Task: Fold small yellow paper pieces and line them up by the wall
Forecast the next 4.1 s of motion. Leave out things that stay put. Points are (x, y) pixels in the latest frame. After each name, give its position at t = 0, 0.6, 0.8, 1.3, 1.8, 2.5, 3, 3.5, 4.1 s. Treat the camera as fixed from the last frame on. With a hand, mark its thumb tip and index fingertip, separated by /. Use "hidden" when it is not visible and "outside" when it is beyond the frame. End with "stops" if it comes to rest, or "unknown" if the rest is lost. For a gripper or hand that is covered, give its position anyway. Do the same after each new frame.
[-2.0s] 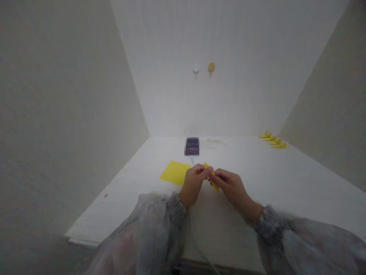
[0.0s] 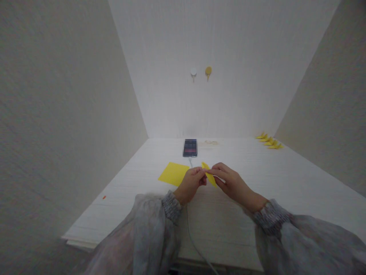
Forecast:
left hand: (207, 170)/(207, 175) (211, 173)/(209, 169) (211, 173)/(206, 170) (212, 174)/(210, 175) (211, 173)/(204, 167) (211, 172)/(209, 176) (213, 173)/(208, 178) (209, 170)/(207, 179) (211, 171)/(209, 170)
right hand: (215, 177)/(205, 172) (215, 178)/(210, 178) (213, 177)/(211, 177) (212, 175)/(215, 176) (214, 173)/(217, 172) (211, 176)/(213, 171) (209, 180)/(209, 186) (208, 183)/(209, 188) (210, 177)/(213, 184)

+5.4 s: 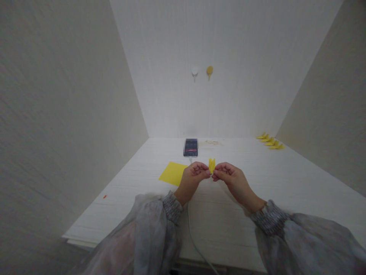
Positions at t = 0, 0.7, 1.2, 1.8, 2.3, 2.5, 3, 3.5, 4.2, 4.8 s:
small folded yellow paper: (212, 166) (213, 166) (213, 166) (211, 168) (208, 169) (207, 169) (206, 171) (206, 169) (210, 165) (212, 165)
left hand: (210, 171)/(208, 168) (211, 172)/(208, 169) (212, 171)/(209, 166) (212, 174)/(210, 169) (212, 174)/(210, 166) (212, 174)/(210, 166) (212, 175)/(210, 168) (210, 174)/(201, 166) (212, 171)/(207, 165) (211, 170)/(208, 164)
right hand: (215, 171)/(216, 170) (212, 171)/(214, 172) (214, 170)/(213, 169) (216, 171)/(211, 169) (215, 172)/(211, 170) (214, 173)/(210, 172) (214, 178)/(209, 177) (215, 176)/(209, 174) (213, 171)/(212, 171) (215, 169)/(213, 170)

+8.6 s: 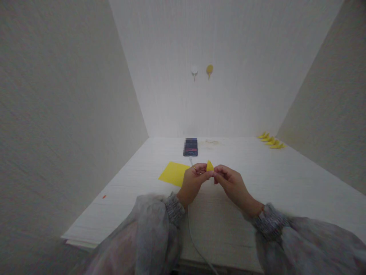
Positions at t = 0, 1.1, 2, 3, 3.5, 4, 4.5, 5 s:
small folded yellow paper: (210, 167) (212, 178) (213, 169) (212, 168) (213, 167) (212, 167) (213, 168) (212, 170)
left hand: (213, 172)/(210, 168) (217, 181)/(215, 181) (211, 172)/(208, 169) (208, 169)/(207, 168) (210, 171)/(207, 168) (211, 172)/(207, 167) (212, 174)/(209, 169) (211, 175)/(209, 173)
right hand: (212, 173)/(213, 176) (214, 175)/(216, 181) (217, 171)/(218, 166) (218, 173)/(216, 167) (217, 174)/(216, 166) (217, 172)/(217, 165) (215, 175)/(215, 171) (217, 176)/(214, 175)

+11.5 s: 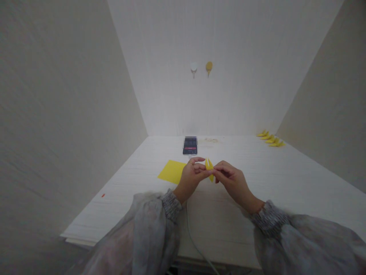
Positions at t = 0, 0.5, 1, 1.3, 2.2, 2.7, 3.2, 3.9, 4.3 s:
left hand: (212, 171)/(204, 163) (212, 171)/(208, 174) (209, 170)/(208, 172) (208, 167)/(208, 168) (209, 169)/(208, 167) (210, 170)/(208, 168) (212, 171)/(210, 170) (212, 171)/(208, 172) (212, 171)/(213, 163)
right hand: (213, 171)/(212, 174) (211, 172)/(213, 178) (211, 173)/(212, 177) (211, 173)/(212, 174) (214, 171)/(209, 173) (215, 172)/(209, 173) (215, 172)/(212, 171) (215, 170)/(213, 167) (211, 169)/(214, 164)

